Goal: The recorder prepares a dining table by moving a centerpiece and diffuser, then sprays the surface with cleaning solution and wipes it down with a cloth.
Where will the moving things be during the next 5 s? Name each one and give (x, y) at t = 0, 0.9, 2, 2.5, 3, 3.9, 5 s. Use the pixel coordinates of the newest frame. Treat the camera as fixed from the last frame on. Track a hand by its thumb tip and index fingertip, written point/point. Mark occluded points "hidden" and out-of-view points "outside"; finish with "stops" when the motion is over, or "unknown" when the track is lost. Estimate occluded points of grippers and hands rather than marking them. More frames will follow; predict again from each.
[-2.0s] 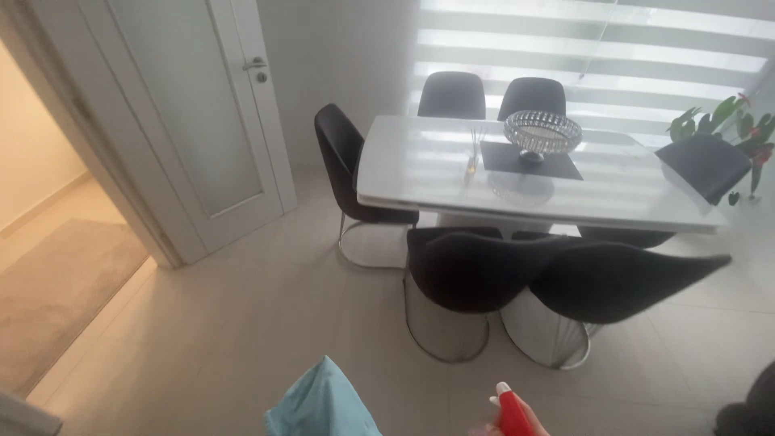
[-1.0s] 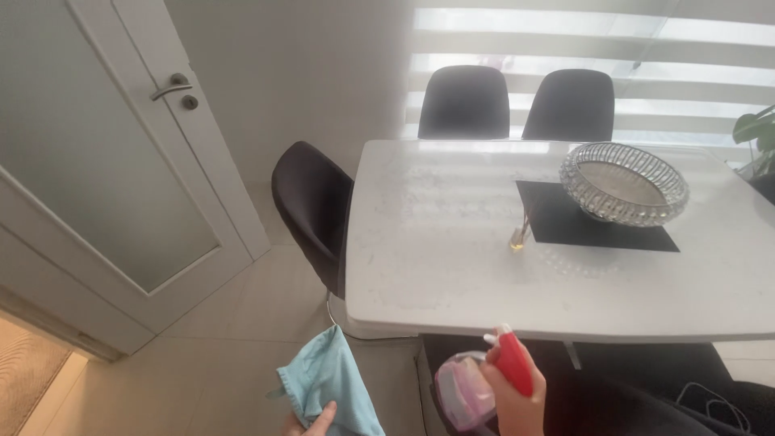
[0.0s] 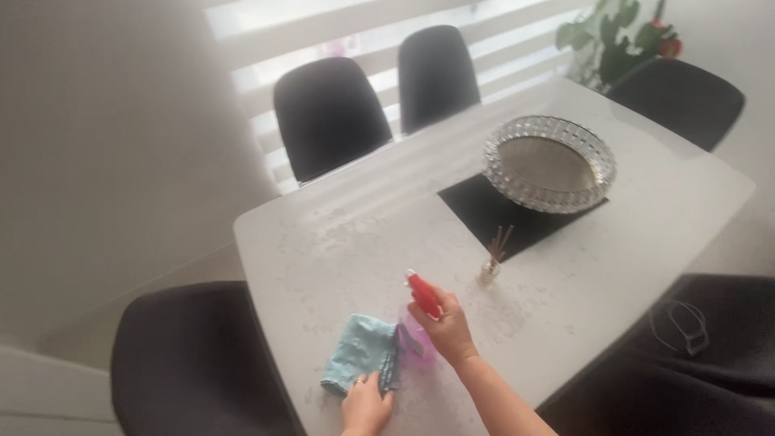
dark upholstered dining chair: (630, 406) outside hidden hidden outside hidden hidden
dark upholstered dining chair: (708, 333) (708, 333) (708, 333) (708, 333) (708, 333) (741, 344) hidden
left hand: (389, 394)/(377, 376) outside outside outside outside (594, 340)/(594, 340) (718, 320)/(718, 315)
right hand: (410, 308)/(415, 282) outside unknown

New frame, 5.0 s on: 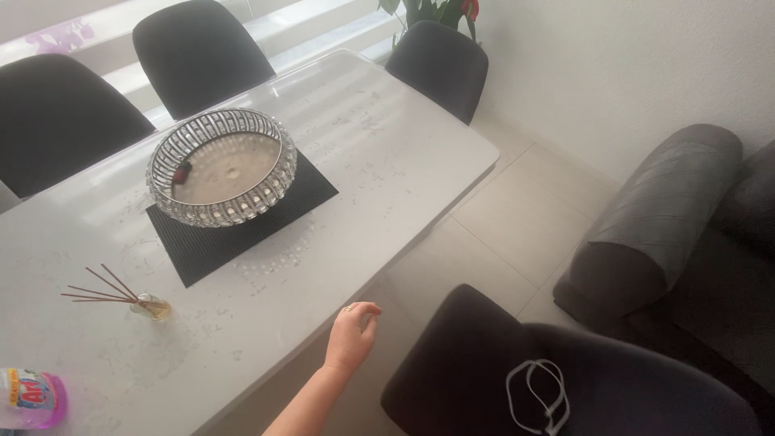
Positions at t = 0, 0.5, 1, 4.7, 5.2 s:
black woven placemat: (236, 224) (236, 224) (236, 224) hidden (437, 287)
left hand: (372, 321)/(378, 315) (378, 319)/(384, 309) (287, 310)/(286, 296) unknown

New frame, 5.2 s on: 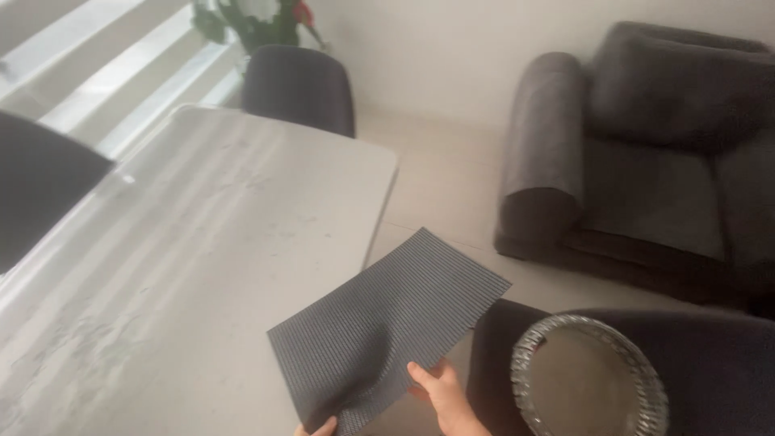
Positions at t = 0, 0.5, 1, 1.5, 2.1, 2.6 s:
black woven placemat: (385, 329) (588, 385) (586, 389) (564, 370) stops
right hand: (414, 368)/(414, 359) (625, 420)/(610, 406) (668, 428)/(681, 422) (504, 365)/(521, 335) outside outside

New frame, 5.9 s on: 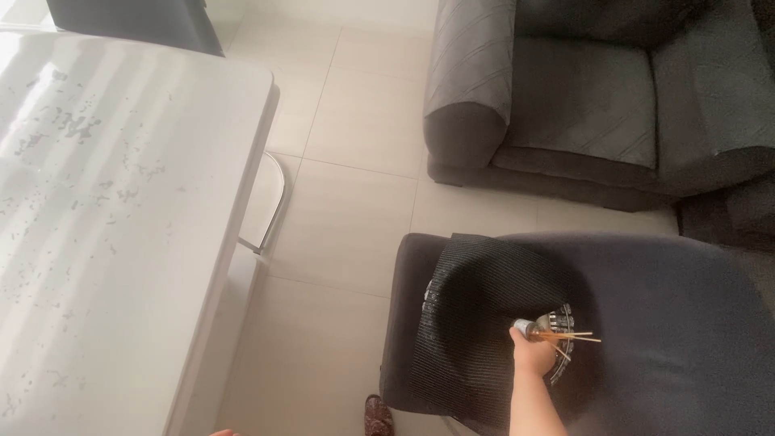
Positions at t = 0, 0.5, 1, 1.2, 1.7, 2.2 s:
right hand: (514, 330)/(542, 328) (536, 333)/(548, 336) (504, 345)/(524, 345) (437, 329)/(452, 315) outside/(155, 434) outside

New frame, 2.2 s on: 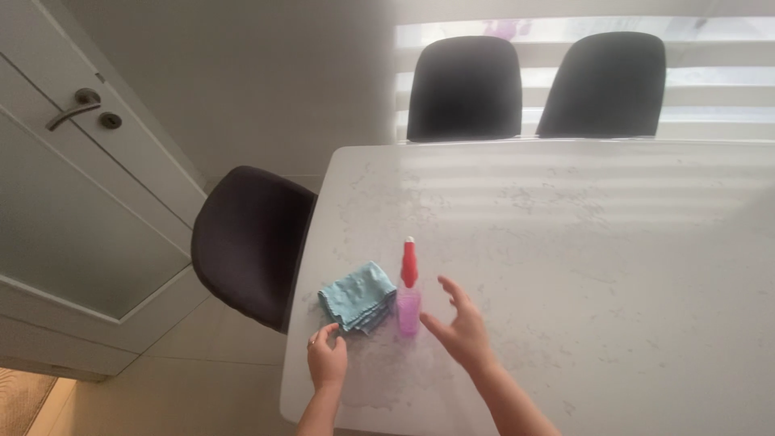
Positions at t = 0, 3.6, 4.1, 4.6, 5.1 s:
pink spray bottle with red trigger: (408, 293) (408, 293) (408, 293) (408, 293) (581, 356)

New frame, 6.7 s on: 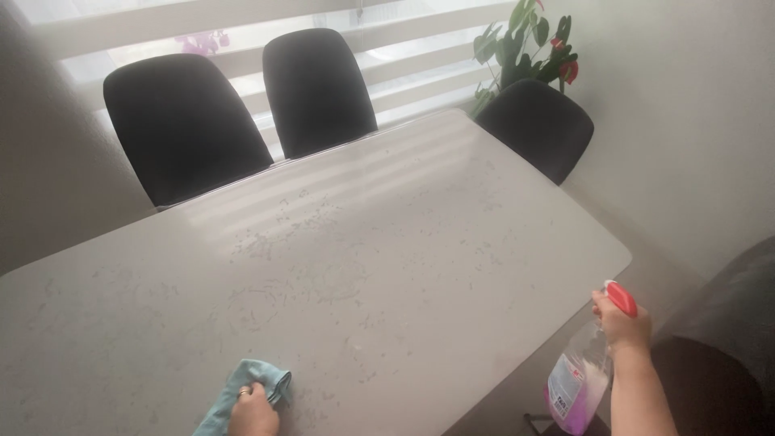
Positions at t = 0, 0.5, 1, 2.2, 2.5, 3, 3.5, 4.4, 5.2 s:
light blue cleaning cloth: (246, 394) (239, 417) outside outside outside outside outside outside outside
pink spray bottle with red trigger: (586, 366) (508, 269) (431, 291) outside outside (372, 415) (435, 414) (386, 421) (475, 372)
left hand: (260, 409)/(258, 390) outside/(254, 408) outside outside outside outside outside outside outside
right hand: (598, 296)/(597, 303) (501, 209)/(503, 215) (400, 233)/(405, 234) outside outside (329, 388)/(333, 386) (407, 428)/(416, 429) (332, 413)/(340, 416) (473, 306)/(473, 313)

